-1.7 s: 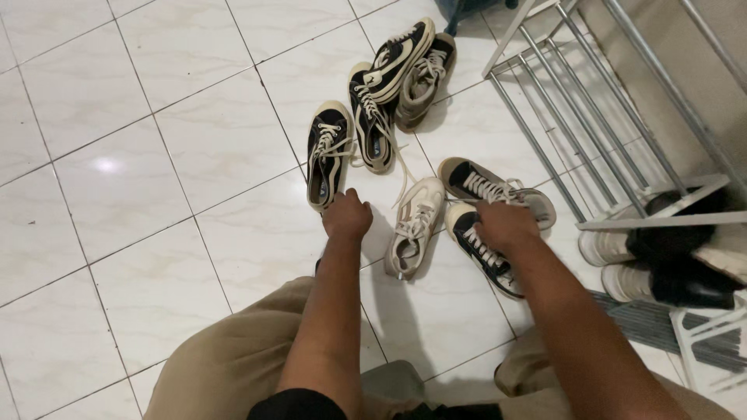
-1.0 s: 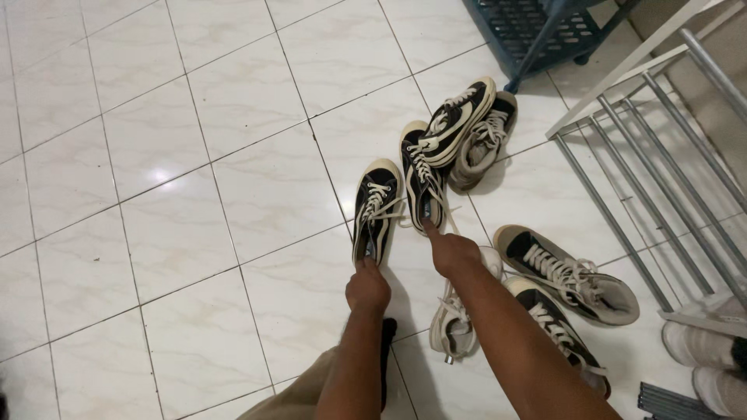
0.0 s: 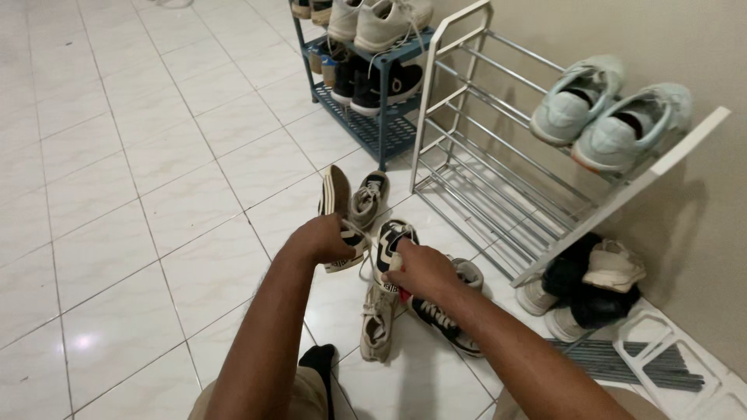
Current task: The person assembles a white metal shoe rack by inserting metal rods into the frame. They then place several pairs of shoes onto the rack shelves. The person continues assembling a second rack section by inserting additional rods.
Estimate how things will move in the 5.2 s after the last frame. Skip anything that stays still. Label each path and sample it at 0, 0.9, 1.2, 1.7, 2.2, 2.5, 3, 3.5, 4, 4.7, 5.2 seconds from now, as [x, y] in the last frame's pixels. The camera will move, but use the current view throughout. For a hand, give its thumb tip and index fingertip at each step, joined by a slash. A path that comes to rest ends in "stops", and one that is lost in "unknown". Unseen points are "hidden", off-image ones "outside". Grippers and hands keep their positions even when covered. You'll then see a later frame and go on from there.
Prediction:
black sneaker with wavy white stripe: [347, 245] [483, 150] [504, 151] [527, 160] stops
black sneaker with wavy white stripe: [393, 249] [543, 176] [557, 179] [558, 182] [562, 182] [557, 187] stops
grey and black sneaker: [368, 201] [368, 201] [368, 201] [368, 201] [368, 201] [368, 201] [368, 201] [368, 201] [368, 201] [358, 186] [370, 200]
grey and black sneaker: [465, 275] [465, 275] [465, 275] [465, 275] [465, 275] [465, 275] [465, 275] [465, 275] [428, 257] [416, 240] [412, 238]
red cloth: [405, 295] hidden hidden hidden hidden hidden hidden hidden hidden [441, 271] [429, 252]
left hand: [354, 254]/[343, 237] [470, 191]/[470, 170] [494, 177]/[496, 163] [516, 175]/[523, 163] [483, 205]/[475, 175] [412, 237]/[395, 220] [359, 276]/[343, 267] [347, 266]/[330, 261] [351, 259]/[338, 252] [355, 222]/[348, 202] [364, 209]/[361, 210]
right hand: [384, 279]/[403, 262] [504, 211]/[532, 208] [525, 202]/[549, 199] [536, 197]/[555, 195] [539, 199]/[555, 173] [492, 219]/[499, 209] [451, 274]/[449, 274] [411, 265]/[413, 259] [444, 271]/[461, 261] [434, 252]/[443, 255] [417, 246]/[430, 238]

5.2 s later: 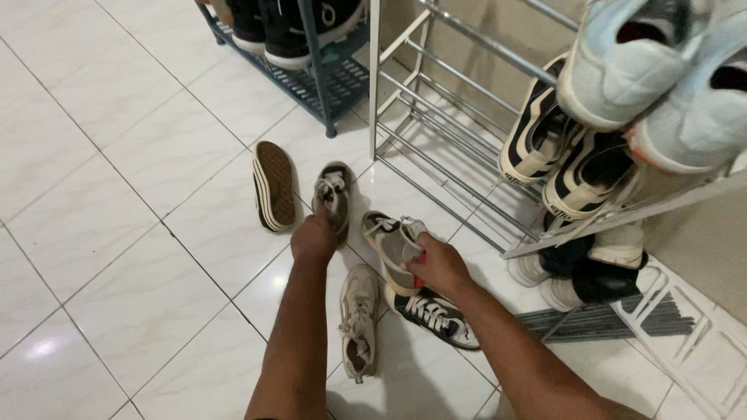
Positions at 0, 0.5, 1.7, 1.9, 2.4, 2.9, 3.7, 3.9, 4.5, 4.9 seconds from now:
grey and black sneaker: [333, 201] [387, 206] [500, 196] [504, 195] [485, 190] stops
grey and black sneaker: [394, 247] [457, 221] [534, 223] [539, 224] [526, 233] stops
black sneaker with cream toe cap: [273, 186] [273, 186] [273, 186] [273, 186] [273, 186] [273, 186] [268, 192] [270, 196] [321, 211] [332, 224]
black sneaker with cream toe cap: [437, 316] [437, 316] [437, 316] [437, 316] [437, 316] [437, 316] [417, 323] [422, 314] [398, 248] [398, 233]
red cloth: [419, 271] [473, 286] hidden hidden hidden [422, 279] hidden hidden hidden hidden
left hand: [326, 215]/[324, 214] [368, 242]/[365, 227] [487, 204]/[489, 191] [486, 204]/[490, 170] [383, 244]/[360, 215] [314, 251]/[283, 242] [281, 226]/[257, 229] [291, 234]/[263, 238] [340, 259]/[333, 243] [331, 270]/[333, 259]
right hand: [403, 266]/[417, 251] [462, 278]/[482, 274] [523, 233]/[542, 235] [526, 234]/[545, 228] [459, 258]/[469, 242] [407, 279]/[414, 263] [430, 352]/[437, 306] [427, 327]/[436, 309] [406, 311]/[414, 289] [393, 286]/[403, 280]

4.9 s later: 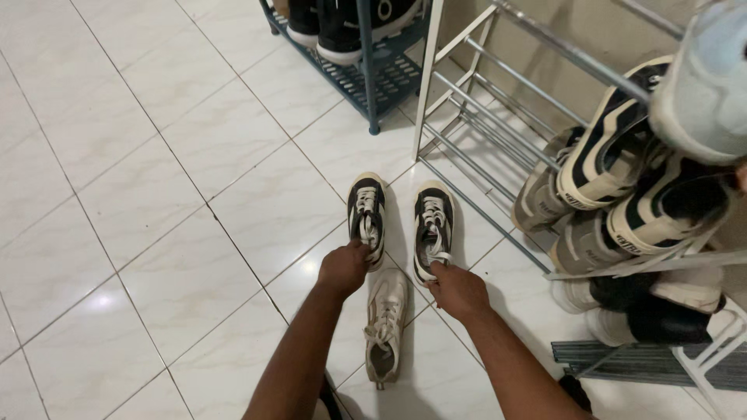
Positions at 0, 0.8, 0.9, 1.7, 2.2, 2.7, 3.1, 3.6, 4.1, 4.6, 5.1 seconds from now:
black sneaker with cream toe cap: [368, 218] [436, 148] [455, 142] [520, 58] [495, 82] stops
black sneaker with cream toe cap: [433, 233] [497, 165] [519, 157] [572, 80] [545, 103] stops
off-white sneaker: [689, 289] [689, 289] [689, 289] [689, 289] [689, 289] [689, 289] [689, 289] [688, 250] [688, 242] [681, 259] [631, 335]
red cloth: hidden hidden hidden hidden hidden [576, 396] [606, 376] [662, 314] hidden hidden hidden
left hand: [363, 263]/[366, 252] [404, 225]/[411, 199] [421, 213]/[430, 184] [475, 118]/[493, 81] [395, 241]/[374, 201] [385, 309]/[362, 275] [431, 312]/[410, 279] [550, 302]/[536, 264] [485, 298]/[469, 271] [432, 319]/[415, 293] [415, 344]/[399, 321]
right hand: [426, 285]/[437, 281] [474, 263]/[495, 252] [488, 248]/[510, 234] [548, 132]/[555, 109] [456, 303]/[460, 288] [556, 369]/[569, 350] [588, 349]/[598, 327] [652, 286]/[680, 253] [636, 266]/[661, 267] [681, 273]/[703, 265] [615, 342]/[635, 334]

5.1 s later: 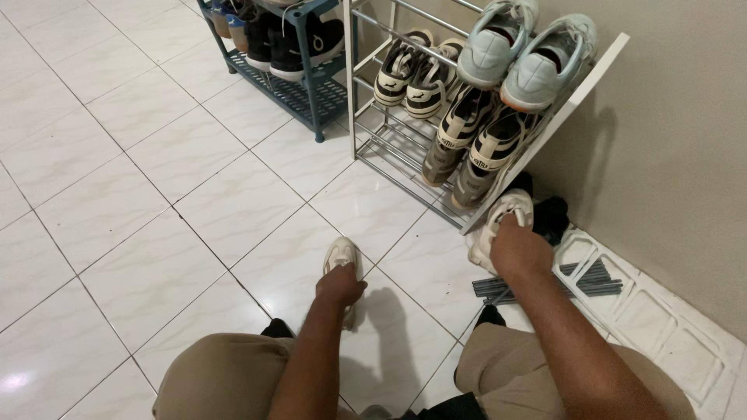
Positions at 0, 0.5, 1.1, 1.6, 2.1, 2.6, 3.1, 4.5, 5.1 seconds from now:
off-white sneaker: [342, 274] [341, 269] [340, 263] [341, 268] [351, 265] [328, 150] [370, 22] outside outside
off-white sneaker: [502, 228] [406, 261] [377, 258] [379, 267] [384, 266] [379, 147] [432, 28] outside [471, 43]
left hand: [365, 284]/[352, 271] [348, 296]/[343, 288] [342, 313]/[342, 310] [348, 312]/[347, 315] [356, 297]/[349, 298] [332, 204]/[324, 202] [374, 78]/[365, 86] [354, 56]/[333, 16] [376, 149]/[355, 122]
right hand: [495, 236]/[508, 231] [409, 281]/[417, 271] [395, 309]/[388, 291] [393, 312]/[390, 308] [380, 307]/[383, 291] [380, 217]/[386, 199] [410, 110]/[422, 84] [455, 38]/outside [538, 227]/[552, 230]

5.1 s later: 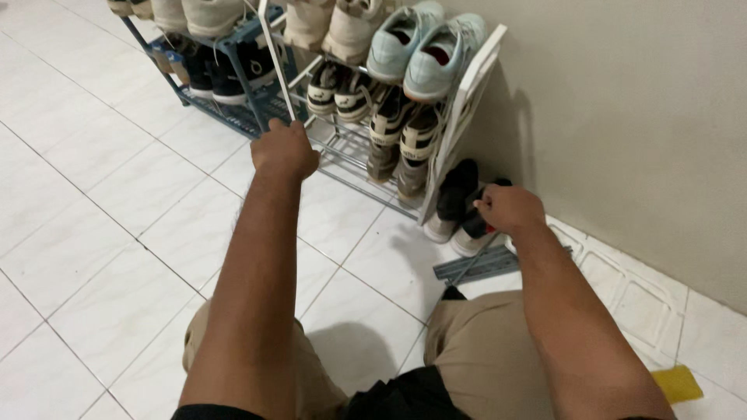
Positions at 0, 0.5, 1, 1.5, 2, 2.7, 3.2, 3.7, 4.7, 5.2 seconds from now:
red cloth: [489, 225] [487, 228] [509, 235] [588, 261] [602, 296] [654, 382] [661, 365] [630, 344] [533, 323] [585, 319]
white rack side frame: [607, 286] [607, 286] [607, 286] [607, 286] [607, 286] [607, 286] [607, 286] [607, 286] [581, 310] [597, 311]
left hand: [316, 155]/[295, 133] [358, 173]/[348, 152] [429, 219]/[424, 205] [443, 225]/[442, 211] [483, 231]/[478, 227] [521, 202]/[517, 208] [553, 206]/[544, 211] [542, 173]/[530, 181] [511, 284]/[498, 282] [507, 284]/[497, 281]
right hand: [477, 208]/[490, 209] [492, 230]/[489, 215] [521, 235]/[515, 224] [603, 271]/[605, 255] [616, 308]/[619, 295] [660, 398]/[668, 387] [678, 379]/[674, 365] [643, 350]/[642, 339] [541, 324]/[544, 317] [558, 323]/[564, 326]

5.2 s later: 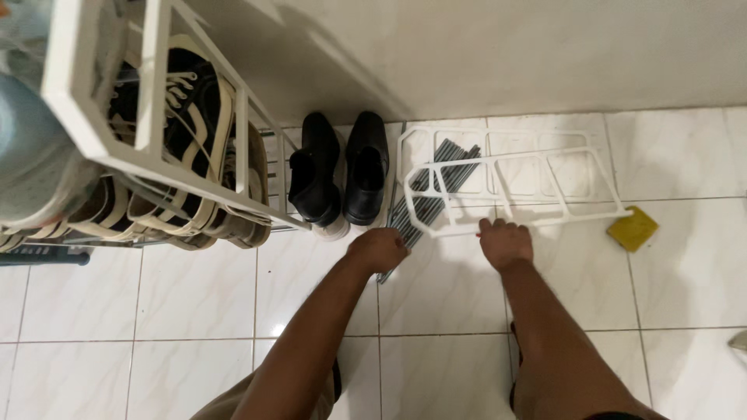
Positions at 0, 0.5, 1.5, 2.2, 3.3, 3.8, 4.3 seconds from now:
red cloth: [506, 232] [594, 216] [484, 297] stops
white rack side frame: [514, 191] [501, 201] [342, 260] [327, 229] [358, 269] [355, 261] [338, 265]
grey metal rod: hidden hidden hidden [400, 205] [564, 180] [562, 195] [498, 183]
left hand: [409, 253]/[399, 250] [434, 242]/[408, 207] [309, 272]/[307, 279] [304, 252]/[300, 253] [281, 205]/[349, 239] [350, 251]/[309, 180] [325, 250]/[313, 177]
right hand: [484, 236]/[490, 232] [604, 224]/[613, 229] [488, 303]/[493, 286] [402, 283]/[400, 274] [662, 249]/[656, 245] [647, 252]/[649, 241] [632, 248]/[632, 241]

